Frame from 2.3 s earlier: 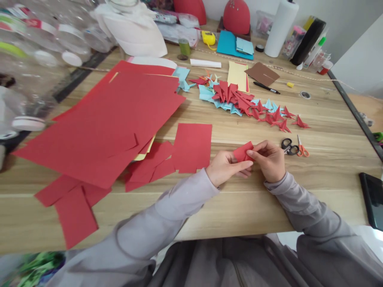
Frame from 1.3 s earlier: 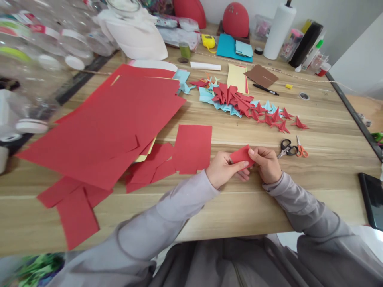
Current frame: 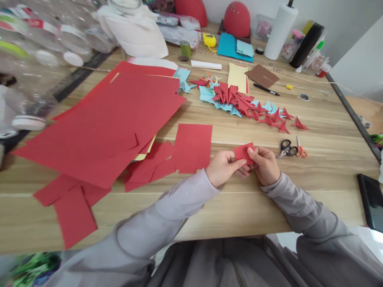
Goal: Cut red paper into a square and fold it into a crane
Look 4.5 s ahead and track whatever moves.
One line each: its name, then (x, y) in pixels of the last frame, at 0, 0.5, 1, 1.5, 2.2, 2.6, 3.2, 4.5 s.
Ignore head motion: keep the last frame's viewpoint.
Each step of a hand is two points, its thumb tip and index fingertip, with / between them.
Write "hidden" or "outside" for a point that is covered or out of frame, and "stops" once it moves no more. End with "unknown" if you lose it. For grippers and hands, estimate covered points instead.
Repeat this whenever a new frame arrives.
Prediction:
left hand: (253, 162)/(249, 164) (253, 160)/(246, 164) (248, 161)/(247, 165) (250, 162)/(247, 167) (241, 148)/(235, 154) (240, 147)/(235, 151) (241, 145)/(236, 158) (241, 145)/(240, 146)
right hand: (248, 148)/(254, 162) (243, 154)/(246, 162) (248, 148)/(250, 160) (254, 144)/(251, 160) (248, 149)/(250, 159) (240, 158)/(242, 164) (238, 161)/(238, 165) (245, 153)/(247, 140)

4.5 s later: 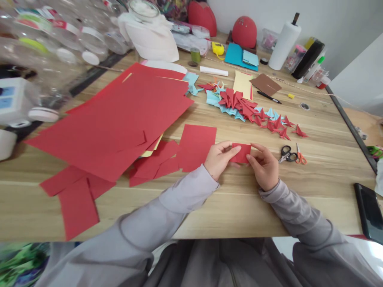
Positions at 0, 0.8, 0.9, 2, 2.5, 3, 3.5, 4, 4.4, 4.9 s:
small folded red paper: (241, 153) (241, 153) (241, 152) (239, 153) (240, 155) (240, 157) (240, 158) (241, 159) (240, 161) (241, 162)
left hand: (244, 148)/(242, 149) (245, 151)/(244, 149) (245, 152)/(245, 150) (248, 150)/(245, 153) (248, 151)/(246, 155) (247, 151)/(244, 157) (246, 150)/(242, 159) (247, 151)/(243, 159) (243, 148)/(243, 154) (240, 153)/(244, 153)
right hand: (247, 156)/(250, 144) (247, 158)/(245, 150) (247, 157)/(246, 151) (244, 160)/(243, 159) (246, 154)/(248, 154) (243, 157)/(241, 164) (239, 161)/(241, 167) (239, 161)/(242, 168) (240, 161)/(243, 168) (242, 163)/(244, 168)

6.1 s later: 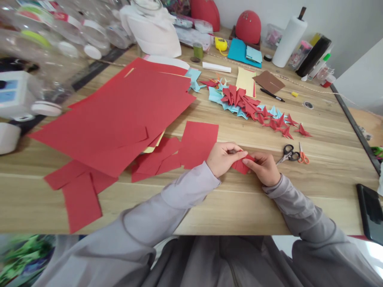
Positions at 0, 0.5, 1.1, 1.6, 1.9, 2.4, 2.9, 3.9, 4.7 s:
small folded red paper: (242, 163) (242, 161) (243, 161) (242, 163) (242, 163) (248, 161) (250, 163) (254, 161) (258, 160)
left hand: (249, 153)/(245, 157) (244, 141)/(242, 156) (250, 151)/(244, 158) (251, 151)/(240, 162) (249, 148)/(242, 161) (250, 155)/(248, 157) (252, 160)/(248, 162) (254, 159)/(248, 163) (255, 162)/(253, 163)
right hand: (242, 160)/(246, 169) (243, 159)/(245, 168) (244, 158)/(245, 165) (243, 160)/(247, 168) (244, 160)/(248, 168) (249, 154)/(249, 159) (250, 154)/(253, 164) (250, 154)/(254, 163) (259, 146)/(258, 159)

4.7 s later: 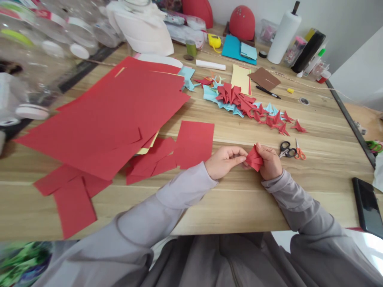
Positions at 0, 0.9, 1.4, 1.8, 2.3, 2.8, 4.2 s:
small folded red paper: (254, 158) (254, 155) (254, 156) (250, 160) (249, 155) (247, 150) (251, 164)
left hand: (251, 160)/(250, 161) (249, 157)/(246, 158) (248, 158)/(247, 158) (252, 163)/(246, 167) (249, 158)/(243, 164) (251, 155)/(247, 162) (251, 166)/(247, 177)
right hand: (255, 143)/(254, 157) (255, 142)/(259, 155) (255, 142)/(258, 155) (253, 145)/(252, 159) (245, 151)/(244, 159) (249, 147)/(246, 158) (247, 151)/(254, 163)

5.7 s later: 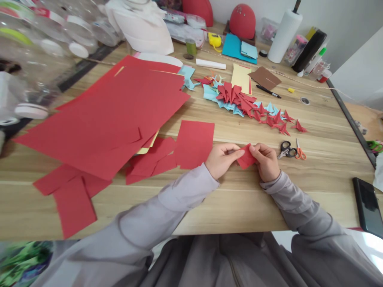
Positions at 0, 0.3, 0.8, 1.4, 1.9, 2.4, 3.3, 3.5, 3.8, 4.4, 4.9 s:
small folded red paper: (247, 156) (242, 148) (241, 155) (243, 162) (246, 166) (245, 156) (247, 166) (248, 164) (248, 161) (249, 155) (243, 148)
left hand: (248, 151)/(244, 158) (248, 148)/(244, 147) (249, 159)/(247, 162) (251, 166)/(248, 170) (250, 167)/(246, 173) (252, 159)/(248, 164) (253, 168)/(246, 173) (254, 167)/(246, 172) (253, 160)/(247, 169) (239, 146)/(238, 146) (243, 150)/(245, 150)
right hand: (250, 147)/(253, 158) (246, 150)/(250, 159) (244, 150)/(250, 160) (245, 152)/(247, 158) (246, 151)/(251, 161) (247, 150)/(252, 160) (244, 153)/(252, 163) (248, 148)/(250, 162) (251, 146)/(251, 159) (255, 142)/(250, 156) (258, 141)/(253, 158)

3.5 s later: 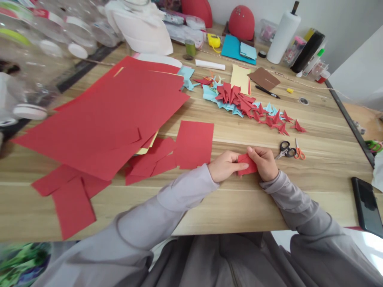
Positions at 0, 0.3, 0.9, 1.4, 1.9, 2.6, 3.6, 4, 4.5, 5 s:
small folded red paper: (247, 164) (248, 161) (249, 155) (242, 149) (240, 153) (239, 150) (243, 155) stops
left hand: (253, 167)/(246, 172) (253, 160)/(246, 169) (238, 146)/(237, 146) (242, 150)/(245, 150) (244, 153)/(243, 146) (242, 145)/(235, 145) (243, 150)/(241, 146) (242, 150)/(241, 145) (241, 148)/(239, 145) (246, 151)/(243, 151)
right hand: (247, 148)/(250, 162) (251, 146)/(250, 159) (254, 142)/(249, 157) (257, 141)/(252, 158) (250, 150)/(246, 144) (243, 161)/(236, 157) (245, 152)/(245, 146) (246, 152)/(246, 148) stops

